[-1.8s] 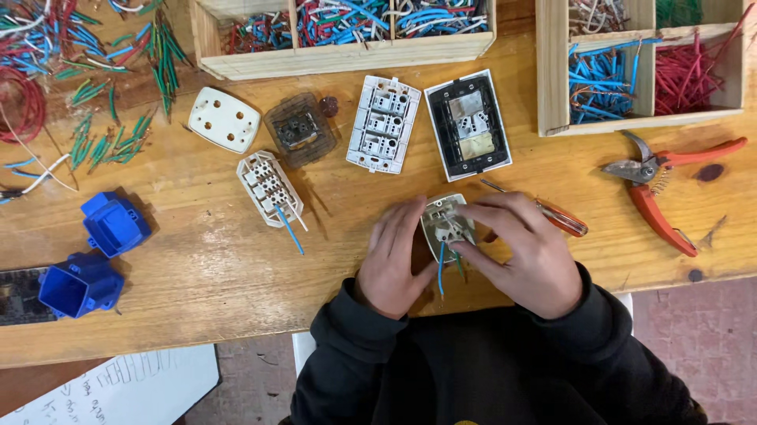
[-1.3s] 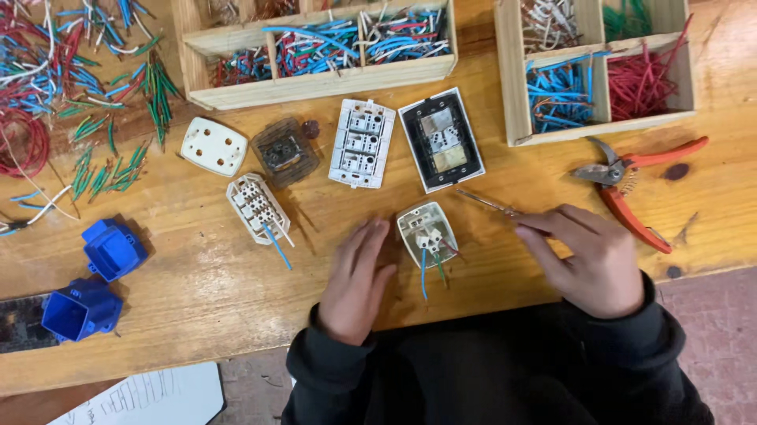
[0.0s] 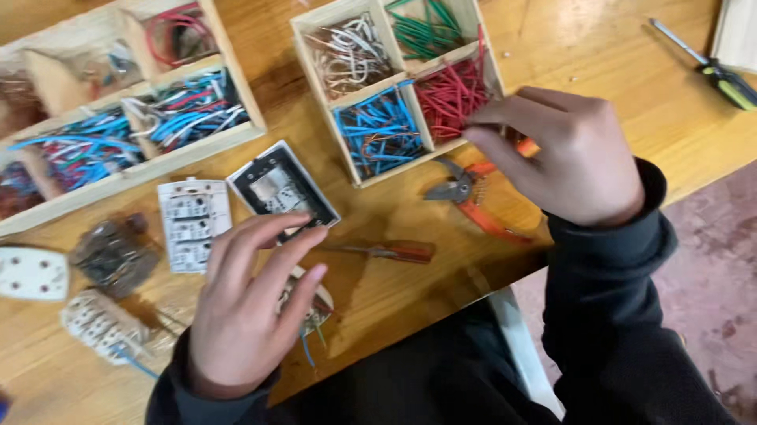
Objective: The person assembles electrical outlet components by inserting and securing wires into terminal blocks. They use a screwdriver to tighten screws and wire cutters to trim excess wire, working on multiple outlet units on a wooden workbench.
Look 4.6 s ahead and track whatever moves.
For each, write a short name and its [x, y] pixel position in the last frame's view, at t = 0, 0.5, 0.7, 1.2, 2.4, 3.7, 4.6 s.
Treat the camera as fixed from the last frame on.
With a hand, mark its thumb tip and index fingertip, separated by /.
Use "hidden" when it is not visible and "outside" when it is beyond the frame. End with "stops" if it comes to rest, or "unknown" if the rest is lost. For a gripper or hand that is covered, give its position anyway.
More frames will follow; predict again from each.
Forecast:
short blue wire: hidden hidden hidden [353, 215] outside [294, 406] outside
left hand: [319, 268]/[320, 229] [312, 242]/[314, 207] [302, 248]/[303, 210] [291, 308]/[281, 254] outside/[284, 416] outside/[273, 413] outside
right hand: [468, 129]/[474, 124] [366, 108]/[354, 125] [378, 104]/[383, 124] [398, 178]/[369, 190] outside [313, 384]/[314, 388] outside

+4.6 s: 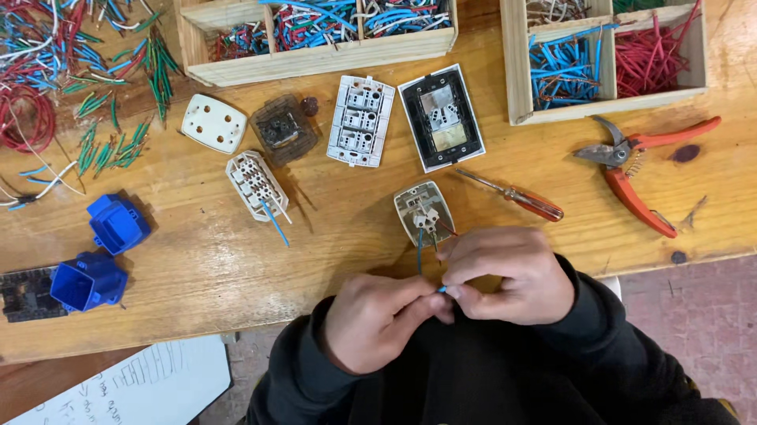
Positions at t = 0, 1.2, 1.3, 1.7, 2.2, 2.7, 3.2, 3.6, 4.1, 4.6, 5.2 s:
short blue wire: [442, 289] [460, 284] [461, 284] [464, 285] [441, 278] [462, 256] [426, 217] [419, 212] stops
left hand: [441, 300]/[448, 314] [455, 290]/[483, 315] [459, 290]/[488, 313] [462, 288]/[492, 317] [431, 253]/[450, 270] [428, 276]/[448, 270] [426, 246]/[397, 189] [425, 236]/[397, 190] stops
right hand: [449, 289]/[449, 287] [471, 287]/[473, 239] [472, 285]/[473, 247] [472, 291]/[475, 285] [455, 328]/[472, 276] [473, 257]/[463, 256] [418, 217]/[415, 212] [422, 205]/[415, 205] [420, 205]/[414, 205] [420, 208]/[413, 211] [416, 203]/[411, 207]

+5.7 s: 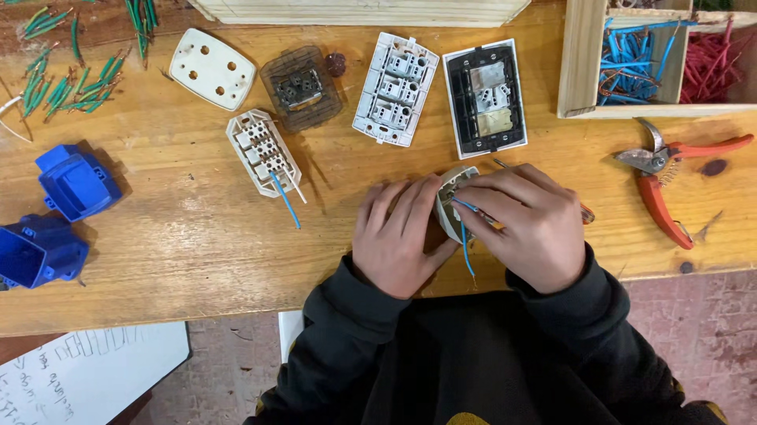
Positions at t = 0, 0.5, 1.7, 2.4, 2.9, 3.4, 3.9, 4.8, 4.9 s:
cream outlet box with blue, green and red wires: [458, 203] [455, 200] [173, 164] [169, 145] stops
short blue wire: [468, 207] [461, 200] [147, 149] hidden hidden hidden hidden hidden hidden
smoky brown translucent outlet: [300, 89] [300, 89] [300, 89] [300, 89] [300, 89] [290, 93] [370, 183] [446, 209] [448, 205]
left hand: [458, 227]/[441, 177] [460, 225]/[436, 174] [209, 209]/[130, 141] [182, 196]/[98, 135] [325, 255]/[335, 237] [410, 240]/[399, 227] [360, 274]/[359, 263] [438, 252]/[442, 205] [429, 274]/[432, 228]
right hand: [460, 193]/[456, 199] [463, 185]/[458, 197] [183, 147]/[182, 139] [237, 147]/[244, 148] [428, 248]/[423, 249] [283, 110]/[301, 71] [399, 188]/[359, 179] [482, 266]/[472, 257] [492, 261]/[487, 253]

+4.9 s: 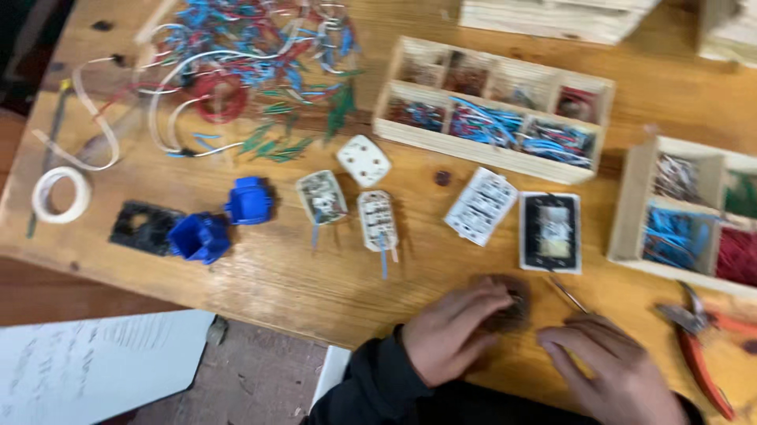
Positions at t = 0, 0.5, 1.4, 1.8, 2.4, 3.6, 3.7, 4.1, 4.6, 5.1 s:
smoky brown translucent outlet: [506, 303] [541, 320] stops
short green wire: hidden hidden hidden hidden hidden [484, 311] [489, 314] [489, 287] [486, 284] [475, 283]
orange-handled cutters: [703, 333] [703, 333] [703, 333] [703, 333] [703, 333] [703, 333] [703, 333] [696, 333] [592, 404] [504, 345]
left hand: [496, 337]/[507, 300] [290, 228]/[288, 215] [278, 187]/[278, 174] [280, 186]/[280, 174] [260, 220]/[261, 211] [485, 300]/[499, 307] [486, 299]/[499, 309] [487, 294]/[495, 305] [481, 290]/[487, 291] [470, 293]/[475, 299]
right hand: [547, 348]/[544, 340] [369, 120]/[381, 121] [340, 117]/[340, 117] [348, 102]/[340, 103] [357, 85]/[351, 93] [559, 342]/[562, 315] [615, 337]/[633, 313] [683, 396]/[738, 328] [568, 410]/[570, 374] [500, 366]/[499, 342]

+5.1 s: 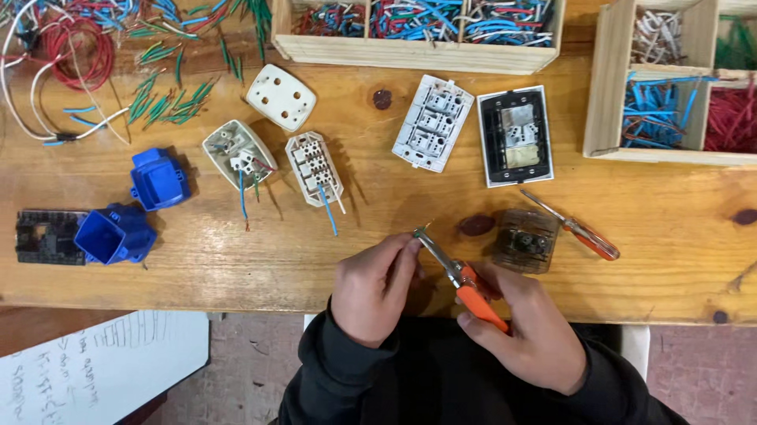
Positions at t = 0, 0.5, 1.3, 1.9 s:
short green wire: [418, 234] [430, 247] [450, 244] [463, 247]
orange-handled cutters: [467, 287] [471, 288] [487, 286] [500, 278]
left hand: [412, 247]/[422, 251] [426, 258]/[429, 264] [442, 249]/[456, 257] [459, 249]/[468, 265]
right hand: [462, 314]/[460, 287] [462, 313]/[461, 300] [470, 296]/[468, 295] [481, 301]/[484, 306]

